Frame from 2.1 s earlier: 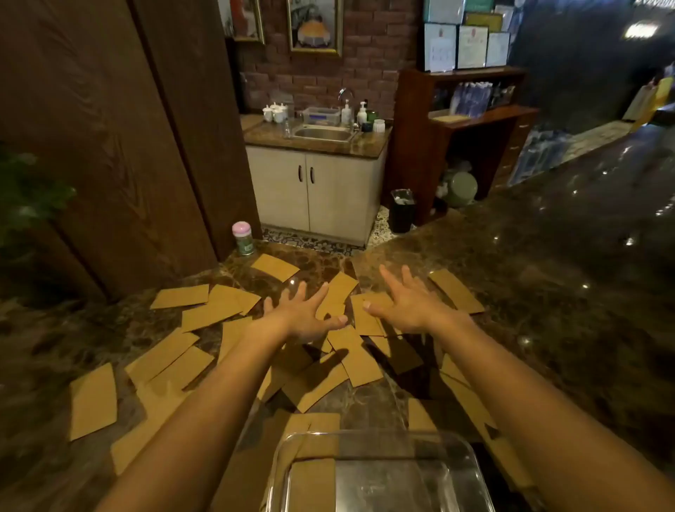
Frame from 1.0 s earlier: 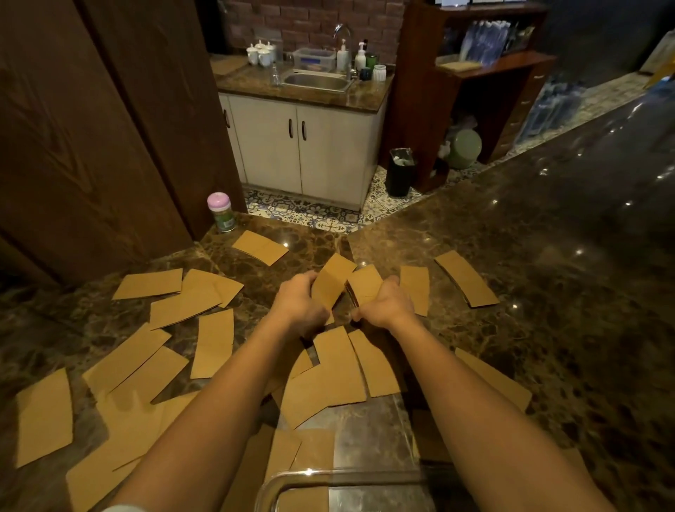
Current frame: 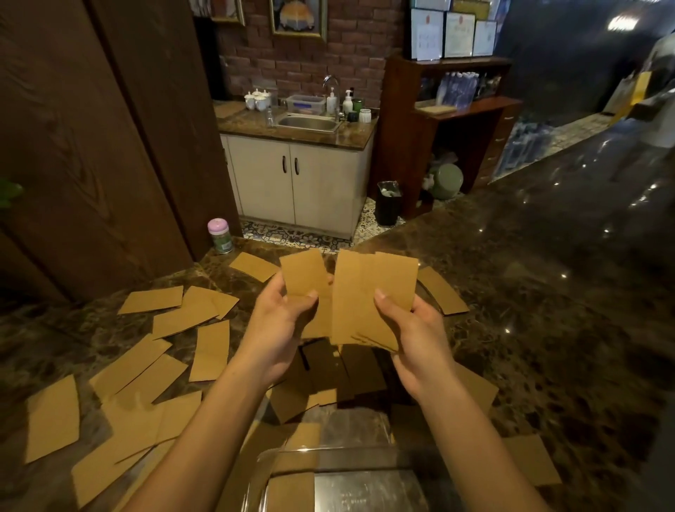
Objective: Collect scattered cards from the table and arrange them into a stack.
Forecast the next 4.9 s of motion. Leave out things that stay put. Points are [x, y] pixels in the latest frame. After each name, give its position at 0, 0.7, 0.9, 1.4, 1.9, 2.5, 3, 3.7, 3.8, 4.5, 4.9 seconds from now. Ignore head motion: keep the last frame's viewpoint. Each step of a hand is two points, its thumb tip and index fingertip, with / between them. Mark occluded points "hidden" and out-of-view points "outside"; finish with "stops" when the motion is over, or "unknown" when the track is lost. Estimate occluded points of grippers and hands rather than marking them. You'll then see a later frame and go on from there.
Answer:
stack of brown cardboard cards: [353, 297] [334, 353] [358, 372] [364, 381] [374, 368] [363, 373] [366, 395] [400, 431] [387, 426] [352, 412] [340, 408]
left hand: [315, 286]/[320, 265] [338, 355]/[325, 319] [353, 374]/[329, 325] [351, 376]/[331, 338] [347, 360]/[354, 329] [335, 369]/[352, 349] [344, 366]/[384, 358] [391, 369]/[419, 369] [377, 365]/[407, 365] [337, 351]/[368, 348] [355, 371]/[349, 344]
right hand: [377, 293]/[376, 280] [392, 340]/[396, 315] [384, 375]/[381, 336] [387, 372]/[375, 342] [365, 361]/[363, 362] [373, 355]/[373, 327] [351, 388]/[388, 319] [459, 469]/[461, 387] [494, 483]/[486, 406] [421, 445]/[418, 391] [419, 358]/[415, 348]

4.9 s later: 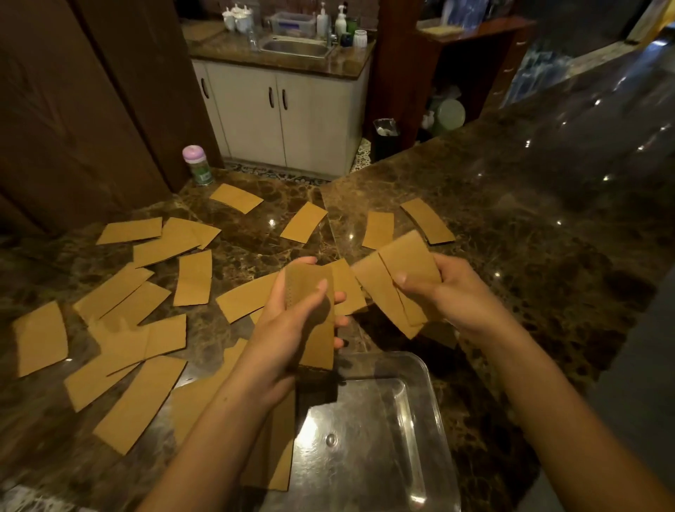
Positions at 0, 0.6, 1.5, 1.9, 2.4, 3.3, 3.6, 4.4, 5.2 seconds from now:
stack of brown cardboard cards: [312, 315] [309, 294] [286, 308] [299, 306] [311, 301] [287, 305] [311, 310] [287, 329] [289, 359]
left hand: [329, 282]/[325, 258] [313, 292]/[306, 249] [294, 284]/[296, 265] [306, 306]/[298, 264] [293, 289]/[277, 251] [271, 290]/[249, 254] [295, 290]/[295, 257] [268, 287]/[295, 253] [275, 303]/[296, 277]
right hand: [397, 275]/[394, 265] [322, 287]/[327, 258] [348, 263]/[346, 239] [348, 301]/[314, 290] [345, 278]/[343, 249] [345, 304]/[338, 275] [332, 299]/[324, 271] [275, 404]/[288, 312] [286, 447]/[291, 340]

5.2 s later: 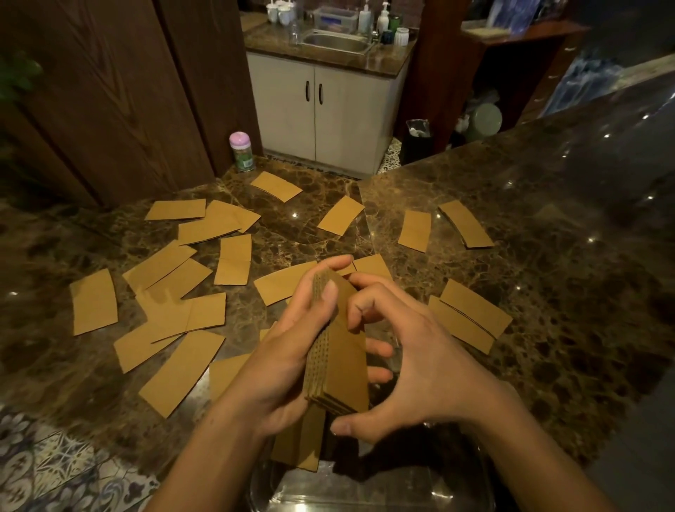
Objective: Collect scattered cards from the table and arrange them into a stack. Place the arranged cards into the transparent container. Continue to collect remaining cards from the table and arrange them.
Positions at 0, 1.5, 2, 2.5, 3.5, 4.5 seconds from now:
stack of brown cardboard cards: [337, 343] [291, 424] [292, 424] [300, 415] stops
stack of brown cardboard cards: [470, 316] [470, 316] [470, 316] [470, 316] [466, 323] [387, 284]
left hand: [340, 286]/[357, 263] [271, 412]/[274, 357] [271, 411]/[273, 355] [275, 418]/[281, 363] [265, 378]/[256, 328] [272, 270]/[255, 242]
right hand: [337, 426]/[348, 324] [294, 486]/[286, 392] [301, 477]/[293, 413] [294, 470]/[295, 392] [437, 328]/[466, 302] [358, 273]/[391, 270]

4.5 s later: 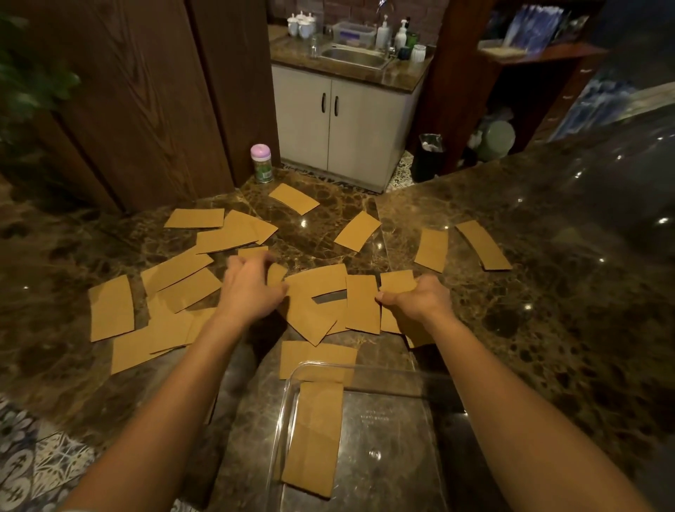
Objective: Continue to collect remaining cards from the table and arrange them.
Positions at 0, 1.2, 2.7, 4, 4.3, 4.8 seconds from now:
stack of brown cardboard cards: [404, 304] [361, 271] [379, 285] [343, 297] [370, 301] [363, 299]
left hand: [290, 285]/[273, 256] [357, 234]/[370, 220] [368, 287]/[355, 264] [346, 296]/[326, 267] [357, 297]/[335, 269] [352, 286]/[338, 262]
right hand: [375, 292]/[408, 289] [370, 245]/[384, 228] [404, 278]/[398, 253] [412, 347]/[378, 327] [399, 301]/[399, 260] [396, 301]/[383, 271]

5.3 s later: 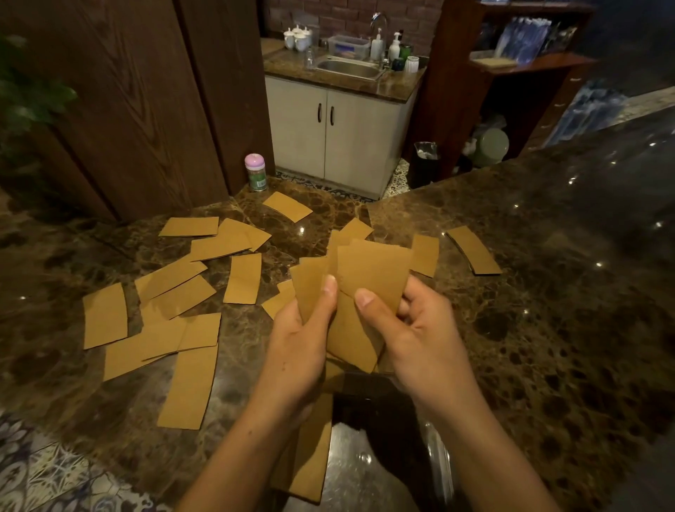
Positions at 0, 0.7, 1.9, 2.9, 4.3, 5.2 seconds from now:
stack of brown cardboard cards: [353, 301] [345, 295] [357, 296] [358, 296] [365, 297] [367, 287]
left hand: [334, 281]/[354, 279] [336, 326]/[319, 287] [338, 283]/[353, 274] [338, 285]/[327, 263] [355, 315]/[335, 285] [321, 278]/[342, 274]
right hand: [368, 291]/[361, 267] [406, 279]/[391, 251] [370, 289]/[367, 259] [386, 288]/[382, 262] [387, 281]/[374, 265] [392, 275]/[379, 255]

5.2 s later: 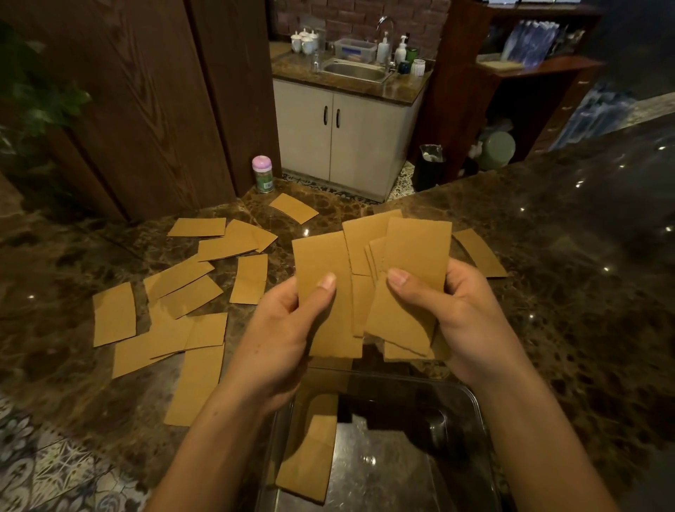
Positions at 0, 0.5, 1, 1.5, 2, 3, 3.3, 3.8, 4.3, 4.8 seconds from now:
stack of brown cardboard cards: [374, 288] [377, 294] [369, 292] [383, 289] [378, 299] [351, 361] [354, 369] [352, 381] [390, 456] [353, 451]
left hand: [329, 278]/[350, 275] [342, 288]/[347, 266] [347, 278]/[381, 286] [358, 315]/[355, 270] [337, 278]/[328, 249] [344, 305]/[381, 296] [348, 316]/[375, 295] [356, 323]/[380, 309] [327, 454]/[321, 397] outside/[317, 469]
right hand: [400, 276]/[387, 257] [387, 279]/[378, 259] [367, 281]/[360, 257] [398, 273]/[386, 249] [399, 295]/[386, 264] [340, 439]/[362, 345] [355, 452]/[368, 347] [345, 470]/[362, 363] outside/[385, 442] [358, 505]/[352, 440]

